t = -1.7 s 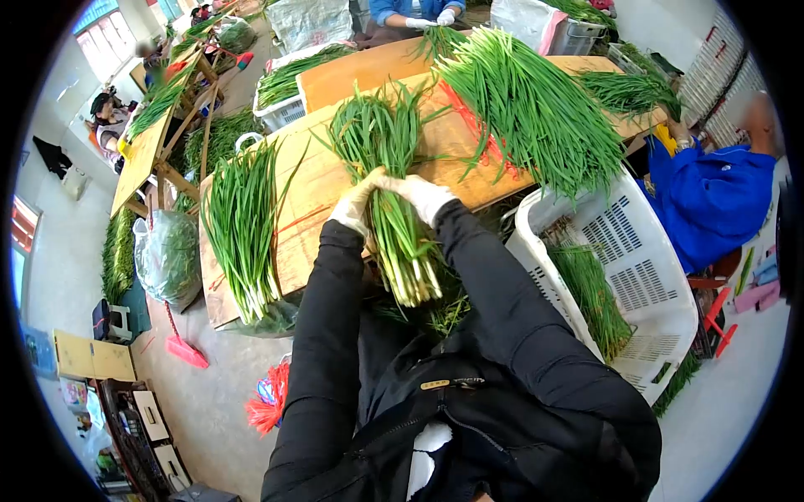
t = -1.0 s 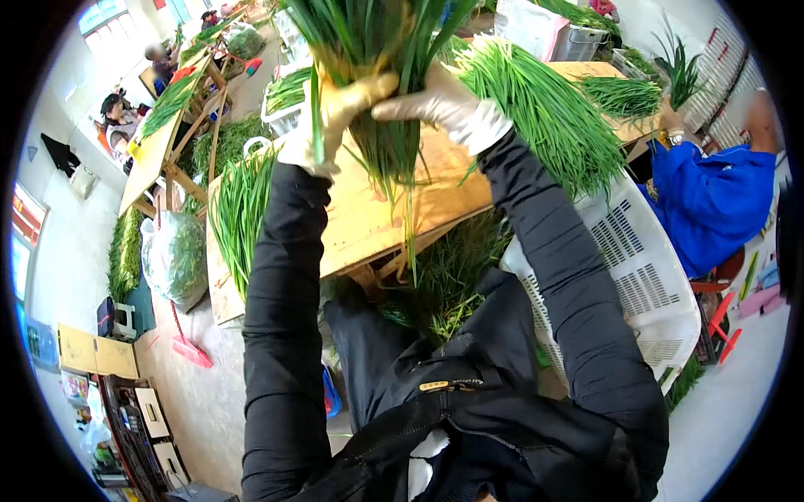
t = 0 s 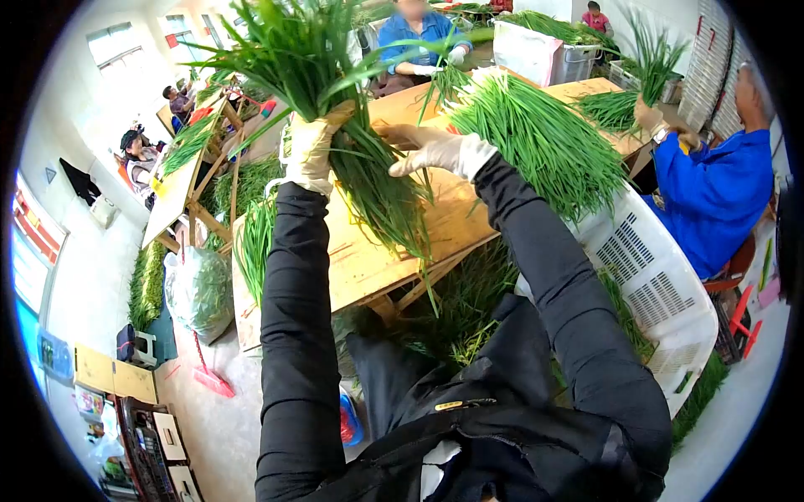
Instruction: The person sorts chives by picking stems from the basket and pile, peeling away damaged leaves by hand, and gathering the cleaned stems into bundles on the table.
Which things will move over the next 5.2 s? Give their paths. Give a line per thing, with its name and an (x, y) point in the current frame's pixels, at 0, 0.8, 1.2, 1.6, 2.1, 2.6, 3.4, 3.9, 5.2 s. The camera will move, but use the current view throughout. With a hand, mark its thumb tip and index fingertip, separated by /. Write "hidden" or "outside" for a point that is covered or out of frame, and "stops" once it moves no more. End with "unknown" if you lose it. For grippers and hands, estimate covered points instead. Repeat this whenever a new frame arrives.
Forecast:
large bunch of chives: (345, 132) (373, 127) (354, 130) (331, 147) (340, 254) (339, 293) (320, 330) (291, 329) (320, 282)
left hand: (347, 108)/(344, 97) (373, 112)/(372, 95) (355, 100)/(353, 87) (310, 113)/(317, 102) (232, 211)/(246, 191) (227, 260)/(226, 228) (188, 318)/(181, 288) (164, 310)/(161, 283) (211, 257)/(227, 236)
right hand: (392, 176)/(376, 131) (348, 105)/(341, 84) (391, 92)/(362, 76) (458, 168)/(450, 143) (489, 375)/(458, 365) (471, 350)/(469, 346) (470, 301)/(465, 304) (511, 284)/(505, 300) (415, 325)/(409, 280)

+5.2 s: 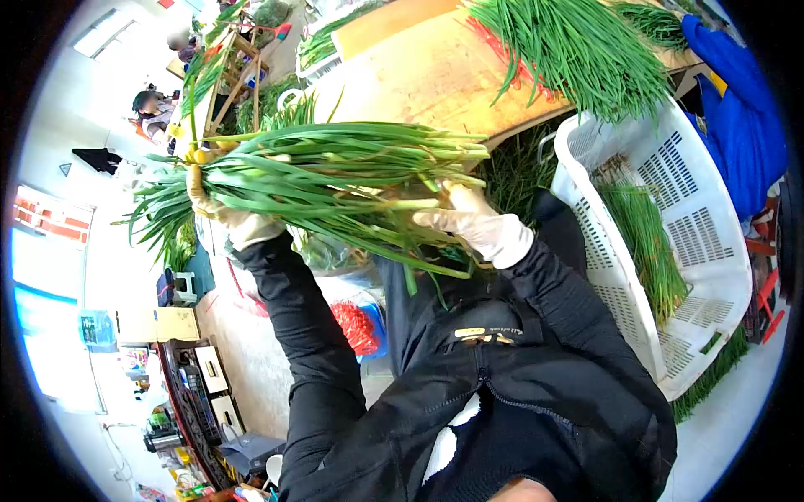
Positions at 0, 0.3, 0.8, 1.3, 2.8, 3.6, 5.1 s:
large bunch of chives: (314, 178) (307, 192) (303, 200) (313, 190) (304, 211) (304, 216) (309, 201)
left hand: (195, 172)/(212, 148) (200, 172)/(212, 151) (179, 206)/(184, 185) (193, 182)/(212, 153) (180, 209)/(187, 183) (179, 212)/(198, 184) (178, 179)/(186, 159)
right hand: (416, 219)/(413, 169) (435, 223)/(428, 241) (510, 250)/(494, 208) (418, 228)/(416, 194) (527, 246)/(530, 244) (525, 249)/(522, 242) (484, 268)/(479, 260)

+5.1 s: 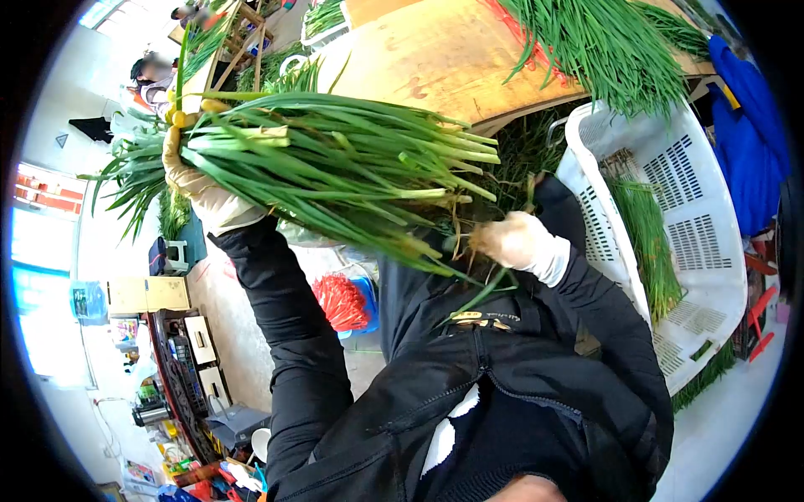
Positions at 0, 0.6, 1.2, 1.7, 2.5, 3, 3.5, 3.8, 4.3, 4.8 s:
large bunch of chives: (308, 166) (300, 163) (297, 174) (299, 175) (565, 98) (636, 177) (638, 212) (635, 222) (623, 178) (599, 168)
left hand: (169, 139)/(179, 117) (169, 152)/(185, 125) (208, 138)/(221, 116) (210, 146)/(225, 128) (605, 120)/outside (463, 209)/(466, 205) (518, 234)/(522, 214) (476, 237)/(503, 222) (468, 242)/(482, 233) (497, 250)/(491, 214)
right hand: (486, 248)/(481, 239) (458, 199)/(445, 176) (446, 199)/(437, 154) (437, 207)/(427, 170) (511, 130)/(508, 38) (714, 153)/(708, 96) (728, 200)/(732, 151) (732, 207)/(734, 163) (706, 126)/(689, 89) (660, 118)/(652, 83)

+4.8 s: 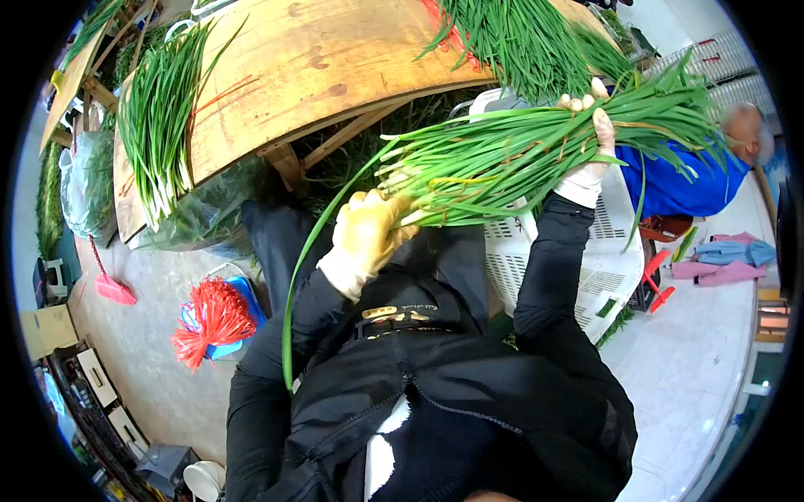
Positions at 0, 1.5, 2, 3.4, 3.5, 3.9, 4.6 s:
large bunch of chives: (528, 153) (559, 136) (397, 17) (353, 29) stops
small handful of chive stems: hidden hidden hidden hidden hidden (278, 108) (311, 97)
left hand: (413, 237)/(404, 199) (401, 199)/(376, 98) (378, 66)/(389, 63) (356, 161)/(343, 139) (350, 165)/(331, 138) (273, 134)/(325, 141) (342, 199)/(312, 138)
right hand: (602, 116)/(596, 84) (646, 82)/(617, 23) outside (259, 40)/(259, 34) (249, 32)/(252, 27) (300, 76)/(320, 82) (325, 158)/(333, 167)

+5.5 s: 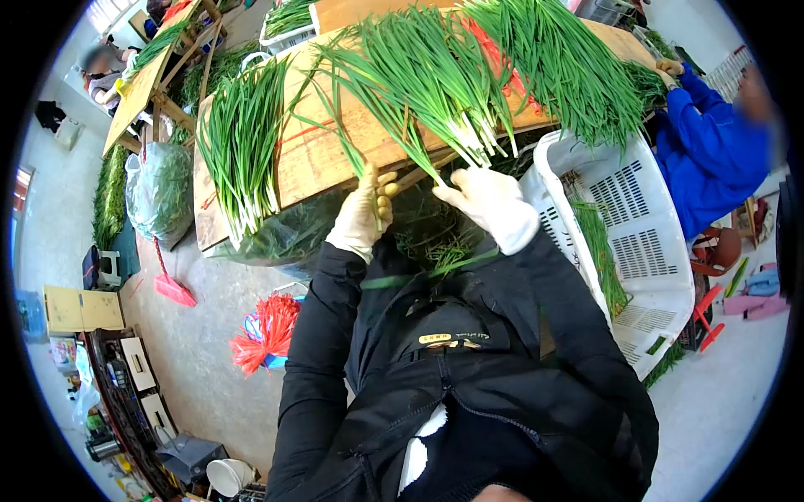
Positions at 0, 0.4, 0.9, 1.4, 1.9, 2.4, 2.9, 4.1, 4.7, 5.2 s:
small handful of chive stems: (347, 141) (369, 156) (381, 148) (377, 145) (379, 155) (380, 158) (371, 131) (381, 178) (381, 183) (376, 178)
left hand: (370, 168)/(391, 175) (392, 196)/(396, 193) (407, 198)/(408, 191) (401, 186)/(413, 181) (392, 188)/(400, 186) (399, 185)/(407, 181) (379, 164)/(395, 162) (390, 220)/(396, 219) (421, 247)/(421, 222) (389, 218)/(413, 213)
right hand: (441, 198)/(462, 196) (398, 183)/(413, 190) (403, 71)/(406, 69) (657, 30)/(618, 6) (414, 191)/(416, 202) (434, 175)/(425, 158) (508, 116)/(478, 90) (507, 233)/(483, 203) (414, 220)/(425, 224) (554, 220)/(524, 213)

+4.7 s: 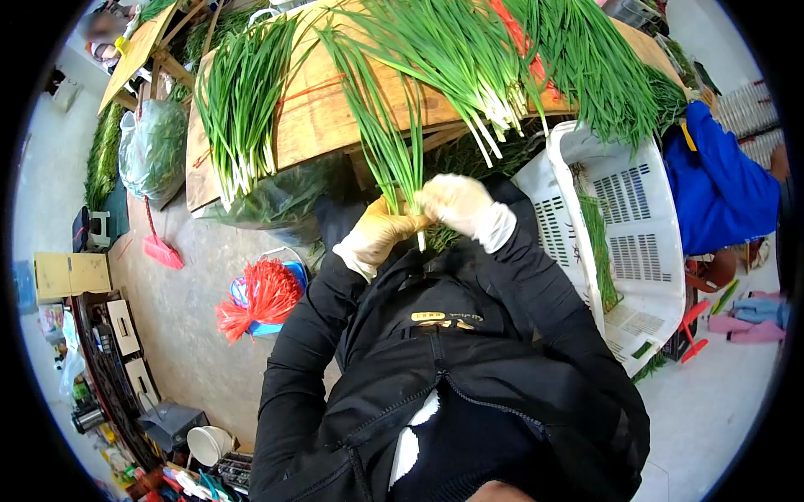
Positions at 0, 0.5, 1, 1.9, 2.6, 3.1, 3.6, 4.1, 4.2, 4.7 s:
small handful of chive stems: (389, 151) (384, 145) (375, 104) (406, 132) (372, 100) (369, 102) (379, 122) (379, 129) stops
left hand: (425, 222)/(427, 196) (394, 188)/(419, 186) (389, 147)/(415, 147) (432, 180)/(438, 180) (406, 144)/(412, 138) (411, 149)/(434, 151) (423, 167)/(435, 157) (409, 196)/(414, 179) (405, 200)/(412, 180) (400, 195)/(417, 185)
right hand: (420, 193)/(431, 199) (577, 212)/(546, 200) (483, 117)/(499, 109) (453, 204)/(431, 220) (467, 279)/(483, 288) (483, 140)/(494, 147) (469, 179)/(471, 184) (436, 215)/(442, 169) (447, 171)/(450, 124) (615, 85)/(583, 75)

